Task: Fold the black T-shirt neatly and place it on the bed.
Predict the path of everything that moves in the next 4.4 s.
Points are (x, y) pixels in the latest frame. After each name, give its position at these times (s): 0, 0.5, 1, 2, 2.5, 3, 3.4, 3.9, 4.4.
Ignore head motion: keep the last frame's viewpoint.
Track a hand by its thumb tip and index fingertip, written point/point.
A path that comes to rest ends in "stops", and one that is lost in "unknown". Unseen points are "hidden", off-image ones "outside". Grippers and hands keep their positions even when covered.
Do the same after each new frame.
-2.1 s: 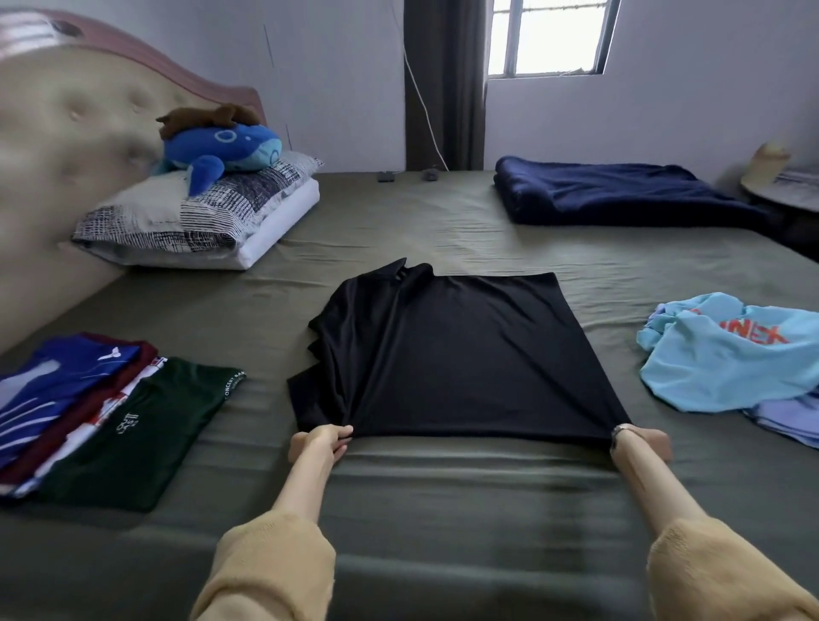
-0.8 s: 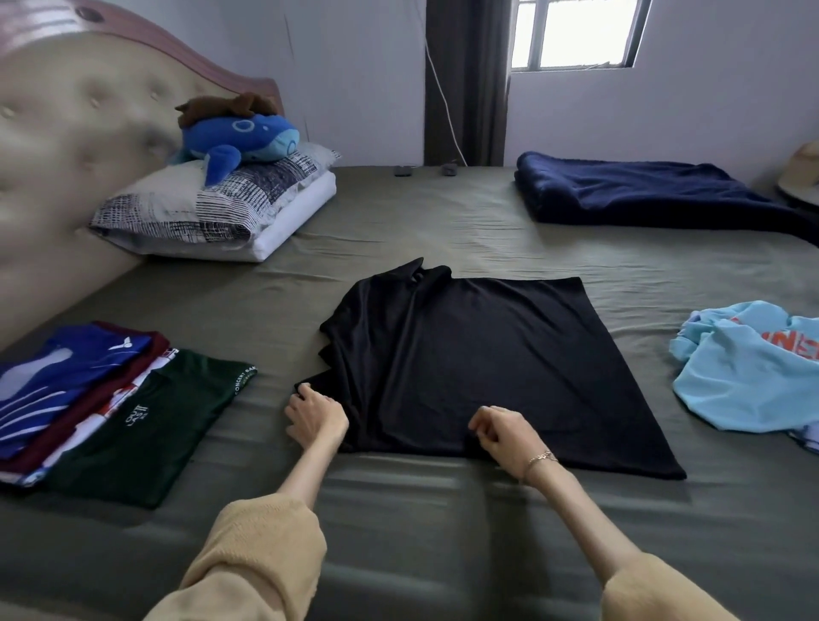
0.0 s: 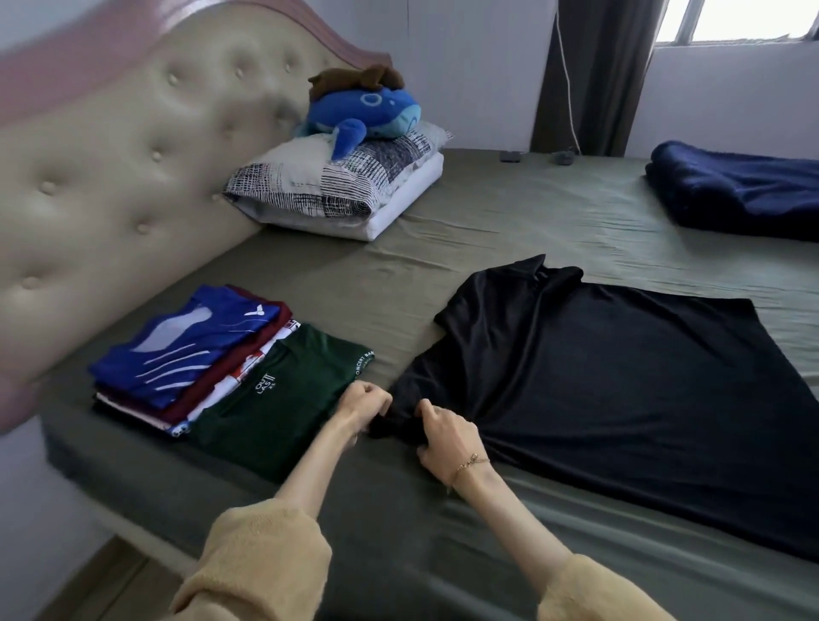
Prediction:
black T-shirt: (601, 391) (600, 398) (587, 383) (562, 359) (561, 351) (556, 348) (559, 348) (561, 357) (578, 372)
left hand: (390, 404)/(388, 406) (397, 396)/(385, 417) (416, 354)/(412, 369) (408, 321)/(403, 345) (410, 338)/(411, 348) (401, 338)/(406, 338) (406, 329)/(409, 339) (403, 349)/(386, 345) (404, 409)/(385, 418)
right hand: (422, 439)/(421, 411) (420, 429)/(416, 434) (458, 373)/(458, 367) (432, 304)/(433, 296) (432, 322)/(449, 314) (435, 292)/(421, 287) (434, 311)/(429, 306) (423, 376)/(415, 374) (468, 402)/(487, 411)

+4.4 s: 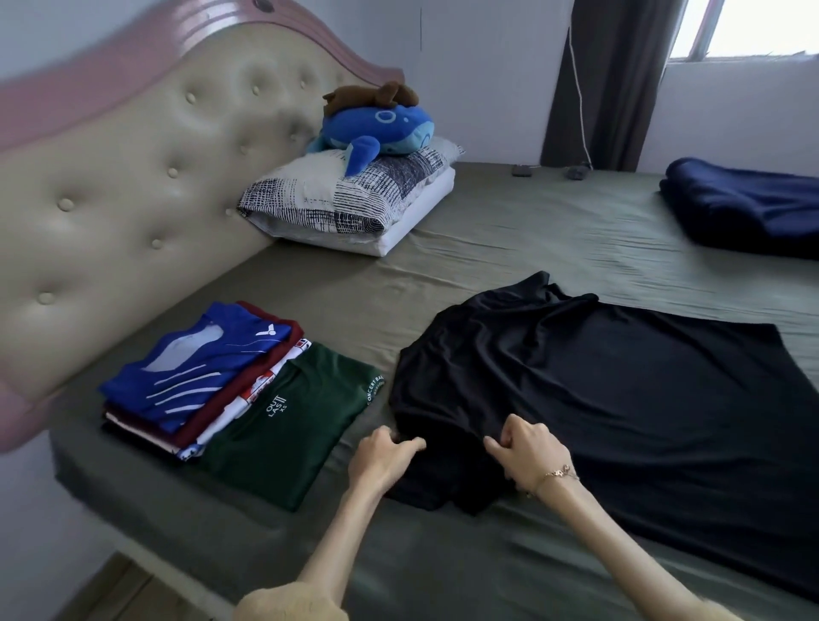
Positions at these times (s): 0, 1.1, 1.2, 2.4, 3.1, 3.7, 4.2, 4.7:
black T-shirt: (601, 403) (622, 423) (625, 425) (632, 432) (646, 430) (611, 400) (617, 372) (619, 370)
left hand: (417, 436)/(398, 444) (400, 491)/(387, 492) (401, 490)/(387, 490) (652, 541)/(660, 521) (750, 574)/(738, 571) (669, 421)/(676, 424) (722, 339)/(718, 325) (788, 333)/(777, 340)
right hand: (485, 432)/(505, 442) (493, 499)/(517, 493) (495, 467)/(518, 492) outside outside (783, 461)/(788, 450) (795, 377)/(817, 380) (776, 361)/(782, 356)

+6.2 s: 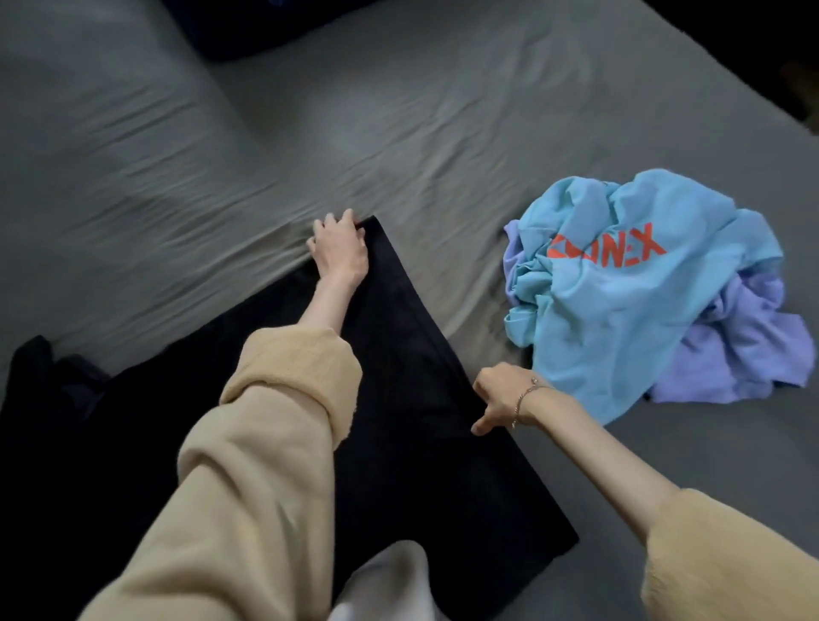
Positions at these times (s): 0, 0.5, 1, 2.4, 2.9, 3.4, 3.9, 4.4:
black T-shirt: (256, 474) (292, 453) (305, 455) (235, 469) (214, 462) (207, 462) (173, 487) (189, 477)
left hand: (355, 224)/(348, 225) (360, 226)/(353, 222) (360, 231)/(353, 223) (14, 390)/(24, 401) (14, 401)/(3, 401) outside outside outside
right hand: (469, 426)/(492, 405) (544, 508)/(547, 473) (559, 531)/(565, 507) (118, 390)/(150, 366) (64, 371)/(83, 362) (55, 359)/(81, 338) (17, 369)/(75, 344) (32, 352)/(64, 332)

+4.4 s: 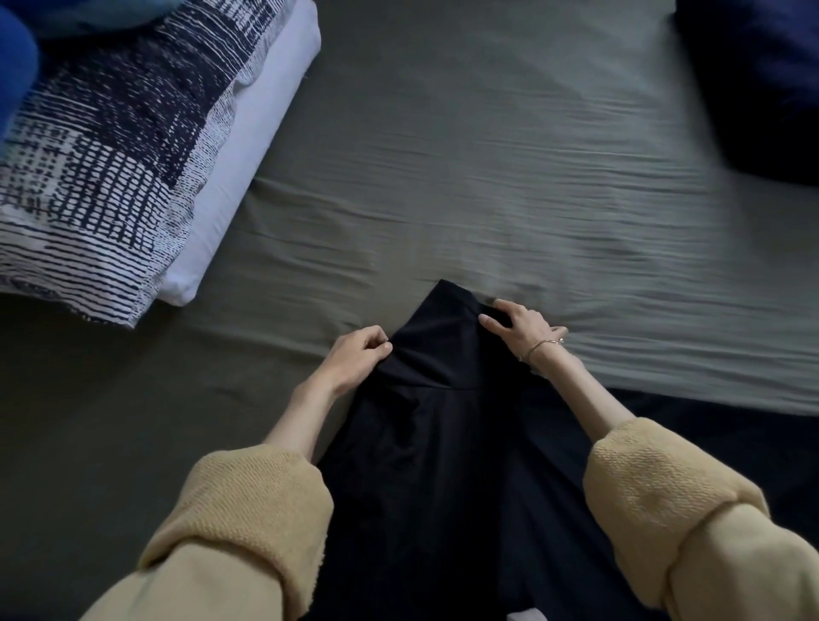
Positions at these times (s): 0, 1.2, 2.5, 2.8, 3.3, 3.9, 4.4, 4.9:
black T-shirt: (550, 525) (559, 566) outside outside outside outside outside outside
left hand: (391, 342)/(386, 357) (359, 409)/(345, 414) outside outside outside outside outside outside
right hand: (482, 309)/(491, 304) (424, 392)/(422, 359) outside outside outside outside outside outside

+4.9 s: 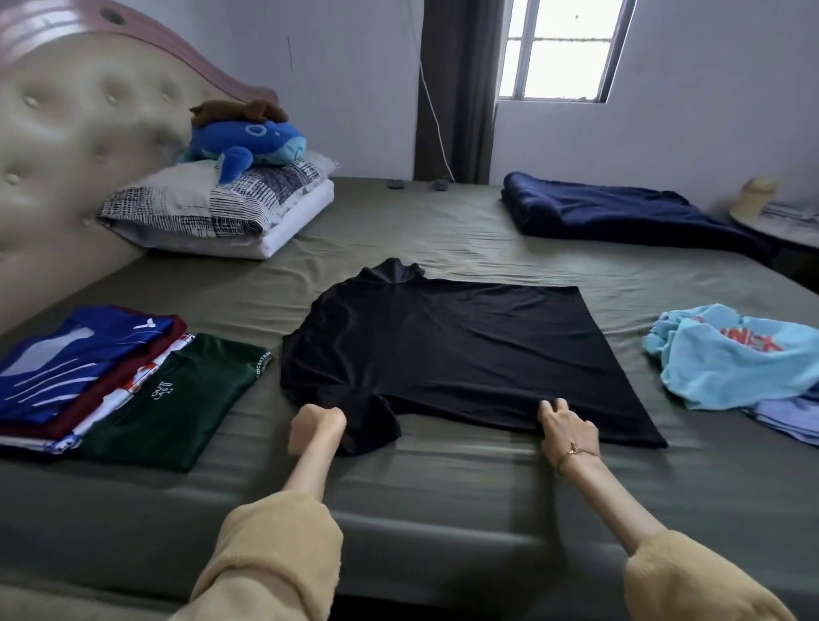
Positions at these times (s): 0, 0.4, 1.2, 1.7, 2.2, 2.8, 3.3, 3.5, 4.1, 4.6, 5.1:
black T-shirt: (450, 353) (458, 345) (457, 320) (463, 320) (459, 327) (463, 318) (463, 315) (463, 318) (464, 325) (475, 358) (484, 395)
left hand: (326, 419)/(316, 422) (333, 378)/(332, 385) (365, 303)/(343, 303) (439, 336)/(432, 317) (480, 348)/(487, 324) (484, 344)/(485, 322) (453, 365)/(459, 334) (397, 359)/(408, 326) (369, 366)/(391, 327) (369, 412)/(395, 367) (361, 459)/(392, 406)
right hand: (555, 432)/(543, 412) (590, 426)/(590, 400) (571, 334)/(580, 332) (570, 356)/(560, 347) (569, 342)/(570, 335) (525, 339)/(529, 328) (558, 377)/(556, 345) (572, 380)/(547, 340) (573, 410)/(549, 346) (610, 443)/(576, 384) (643, 501)/(601, 427)

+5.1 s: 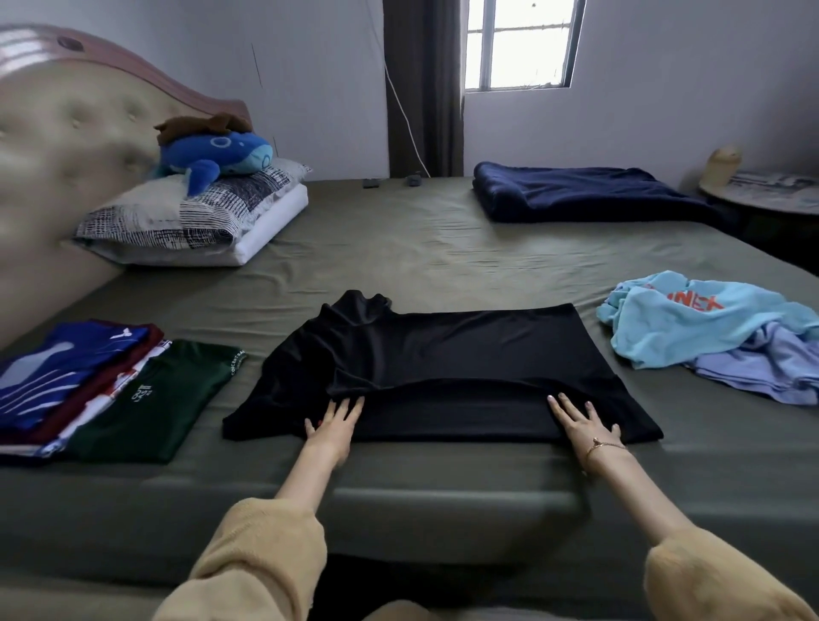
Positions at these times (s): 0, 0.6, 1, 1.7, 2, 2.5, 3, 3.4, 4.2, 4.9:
left hand: (330, 442)/(358, 392) (331, 421)/(346, 390) (335, 403)/(355, 364) (311, 369)/(305, 368) (306, 367)/(296, 374) (276, 391)/(271, 397) (242, 408)/(246, 409) (244, 400)/(237, 407) (297, 417)/(285, 383) (285, 416)/(280, 386)
right hand: (589, 457)/(551, 394) (517, 421)/(496, 394) (404, 405)/(379, 387) (371, 371)/(385, 367) (366, 370)/(386, 371) (354, 365)/(383, 357) (302, 418)/(303, 389) (302, 423)/(305, 386) (347, 367)/(366, 355) (357, 406)/(311, 391)

